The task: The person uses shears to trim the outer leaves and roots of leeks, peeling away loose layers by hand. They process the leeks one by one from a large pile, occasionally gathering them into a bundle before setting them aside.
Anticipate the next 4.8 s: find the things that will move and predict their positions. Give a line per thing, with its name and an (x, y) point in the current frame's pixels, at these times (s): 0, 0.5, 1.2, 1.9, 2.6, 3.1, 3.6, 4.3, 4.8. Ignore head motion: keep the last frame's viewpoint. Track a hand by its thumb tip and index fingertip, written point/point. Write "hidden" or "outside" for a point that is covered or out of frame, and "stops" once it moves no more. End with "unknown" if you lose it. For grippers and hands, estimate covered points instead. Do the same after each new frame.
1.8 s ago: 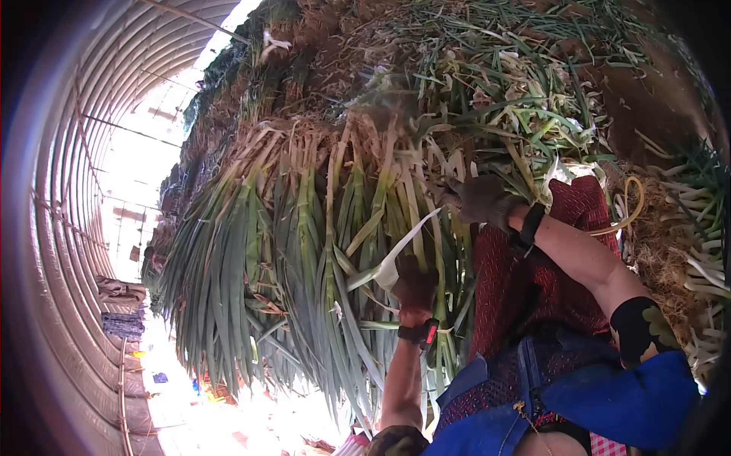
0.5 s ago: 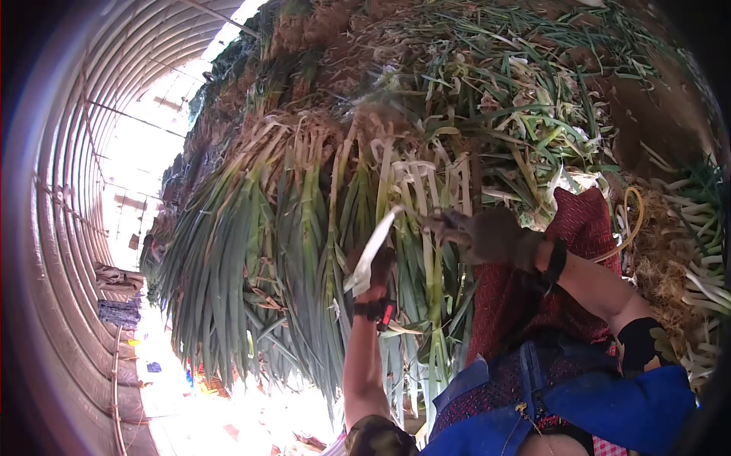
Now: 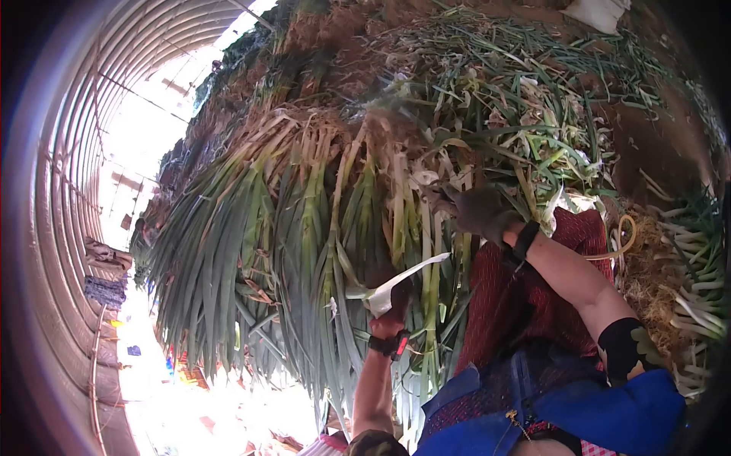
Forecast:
metal trimming tool with yellow hose: (440, 199) (447, 195) (390, 245) (414, 273) (408, 263) (405, 227) (429, 209) (421, 207) (432, 239)
leek with green leaves: hidden hidden (306, 228) (358, 280) (370, 303) (364, 304) (394, 235) (412, 246) (412, 246)
leek with loose dry skin: hidden hidden hidden hidden hidden hidden hidden (371, 193) (370, 237)
left hand: (411, 294)/(398, 279) (424, 311)/(406, 294) (344, 247)/(329, 239) (384, 304)/(369, 296) (404, 318)/(388, 315) (398, 318)/(384, 315) (412, 250)/(401, 236) (378, 204)/(364, 195) (376, 265)/(364, 253)
right hand: (452, 218)/(449, 189) (450, 222)/(441, 181) (407, 267)/(388, 240) (444, 297)/(410, 265) (438, 283)/(410, 252) (431, 255)/(396, 225) (447, 236)/(427, 208) (435, 227)/(429, 205) (449, 263)/(436, 223)

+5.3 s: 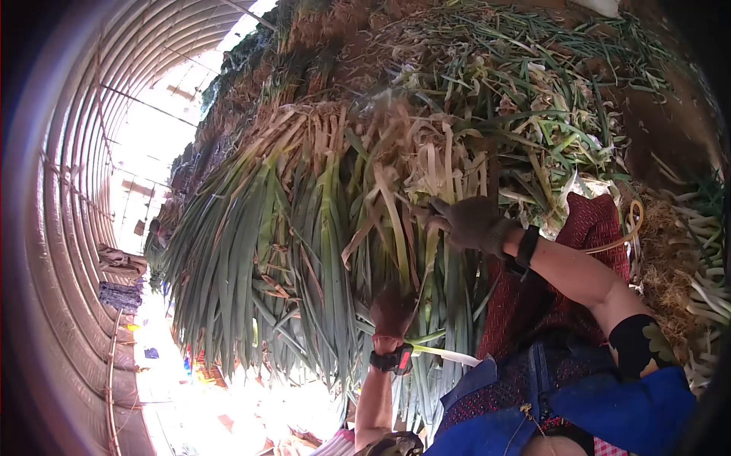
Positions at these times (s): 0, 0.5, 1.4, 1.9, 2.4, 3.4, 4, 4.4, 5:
metal trimming tool with yellow hose: (429, 215) (418, 207) (434, 218) (445, 225) (457, 230) (439, 183) (460, 181) (447, 212) (457, 255)
leek with loose dry skin: (402, 262) (387, 254) (457, 199) stops
leek with green leaves: hidden hidden (366, 185) (392, 197) (397, 219) (422, 245) (443, 243) (438, 240) (438, 240)
left hand: (416, 291)/(402, 293) (403, 289)/(394, 285) (380, 204)/(373, 195) (397, 211)/(383, 204) (392, 237)/(384, 234) (424, 271)/(410, 269) (441, 330)/(428, 308) (412, 268)/(411, 257) (383, 248)/(378, 243)
right hand: (451, 234)/(439, 204) (436, 230)/(425, 194) (459, 240)/(441, 198) (471, 251)/(454, 207) (474, 265)/(464, 223) (454, 199)/(447, 175) (463, 201)/(453, 176) (470, 228)/(449, 200) (482, 276)/(463, 235)

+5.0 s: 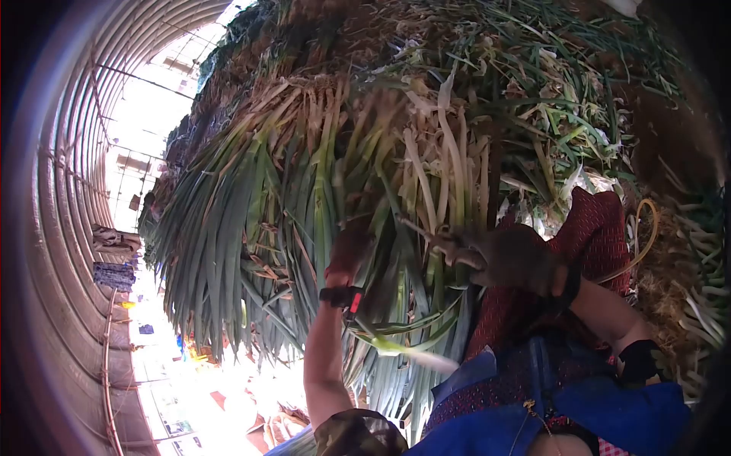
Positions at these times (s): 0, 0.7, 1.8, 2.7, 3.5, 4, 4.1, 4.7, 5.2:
metal trimming tool with yellow hose: (452, 247) (433, 246) (446, 225) (437, 283) (433, 311) (436, 290) (436, 284) (416, 240) (414, 237)
leek with long white stalk: hidden (347, 211) (362, 204) (378, 270) (373, 281) (383, 291) (380, 288) (390, 303) (378, 301)
left hand: (375, 232)/(370, 226) (356, 239)/(353, 239) (384, 231)/(373, 201) (391, 287)/(388, 283) (381, 296)/(372, 275) (400, 302)/(382, 279) (398, 305)/(384, 286) (408, 325)/(393, 301) (396, 315)/(378, 292)
right hand: (478, 272)/(461, 226) (456, 278)/(439, 236) (463, 250)/(446, 212) (467, 305)/(435, 281) (466, 331)/(434, 312) (468, 310)/(438, 288) (469, 305)/(439, 282) (438, 265)/(411, 244) (428, 256)/(405, 234)

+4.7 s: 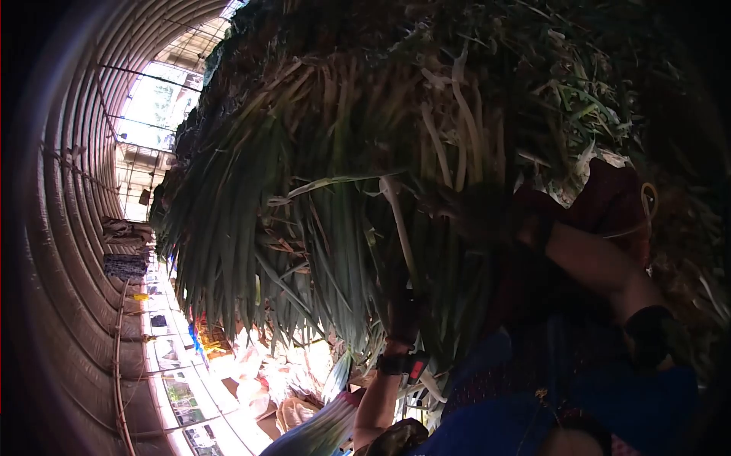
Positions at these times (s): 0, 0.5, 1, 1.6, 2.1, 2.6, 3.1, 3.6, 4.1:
metal trimming tool with yellow hose: (437, 202) (435, 198) (452, 219) (473, 245) (465, 236) (451, 177) (460, 167) (469, 181) (479, 195)
leek with long white stalk: (411, 268) (400, 263) (447, 184) (450, 209) (450, 209) hidden hidden hidden hidden
leek with green leaves: hidden hidden hidden (399, 204) (403, 225) (412, 224) (442, 213) (471, 191) (445, 185)
left hand: (428, 294)/(413, 270) (417, 282)/(398, 258) (437, 223)/(432, 203) (405, 230)/(396, 213) (411, 248)/(405, 237) (419, 252)/(410, 234) (450, 252)/(445, 238) (469, 226)/(459, 207) (356, 166)/(333, 163)
right hand: (460, 227)/(432, 206) (449, 219)/(426, 195) (515, 210)/(505, 175) (483, 262)/(461, 230) (490, 253)/(466, 230) (473, 199)/(445, 180) (477, 190)/(452, 173) (497, 186)/(475, 157) (500, 227)/(479, 185)

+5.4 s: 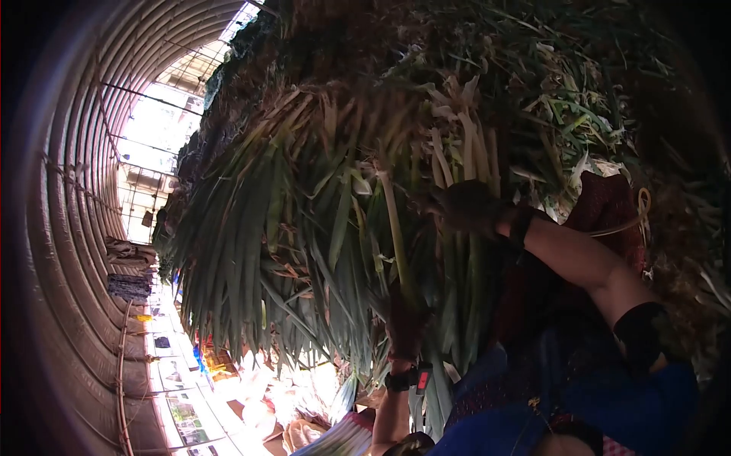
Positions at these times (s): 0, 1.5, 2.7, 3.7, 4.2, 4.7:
metal trimming tool with yellow hose: (428, 203) (449, 194) (448, 214) (435, 209) (452, 197) (484, 174)
leek with green leaves: (403, 268) (441, 185) (441, 185) hidden hidden hidden
thin leek: hidden (370, 182) (377, 254) (389, 298) (414, 261) (423, 243)
left hand: (438, 310)/(404, 282) (385, 191)/(377, 179) (386, 284)/(382, 283) (400, 333)/(393, 329) (416, 249)/(412, 249) (427, 265)/(429, 256)
right hand: (440, 218)/(425, 191) (470, 221)/(445, 195) (469, 240)/(442, 219) (450, 230)/(430, 213) (475, 224)/(449, 198) (486, 184)/(473, 142)

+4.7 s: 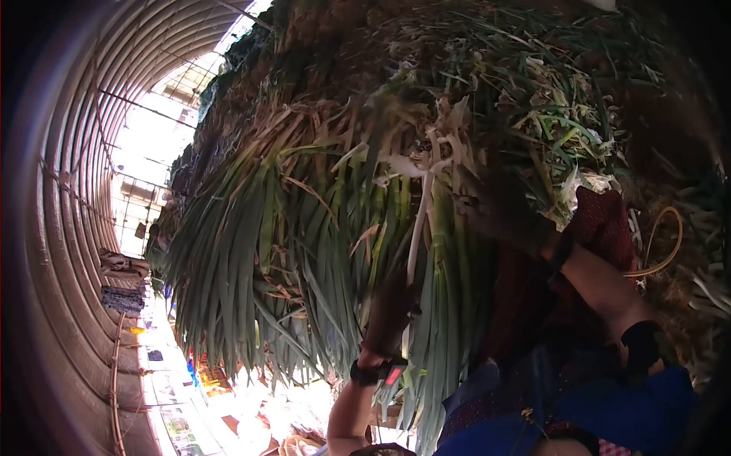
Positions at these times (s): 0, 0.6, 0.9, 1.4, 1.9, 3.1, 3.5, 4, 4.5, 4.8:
metal trimming tool with yellow hose: (471, 199) (476, 252) (501, 232) hidden hidden hidden (478, 215) (490, 215) hidden hidden
thin leek: (411, 268) (397, 329) (385, 319) (203, 423) outside hidden hidden hidden hidden hidden
bunch of peeled leeks: hidden hidden hidden hidden hidden hidden (442, 237) (446, 221) (423, 239) (454, 239)
left hand: (415, 289)/(417, 280) (400, 353)/(399, 329) (392, 345)/(395, 310) (176, 427)/(165, 419) outside (293, 401)/(293, 397) (443, 259)/(431, 240) (455, 229)/(435, 223) (425, 242)/(424, 226) (459, 256)/(456, 229)
right hand: (473, 209)/(460, 168) (403, 238)/(396, 206) (440, 151)/(435, 145) (548, 149)/(537, 150) (524, 169)/(518, 173) (547, 155)/(549, 153) (558, 178)/(557, 161) (515, 240)/(507, 213) (543, 204)/(545, 191) (503, 185)/(507, 134)

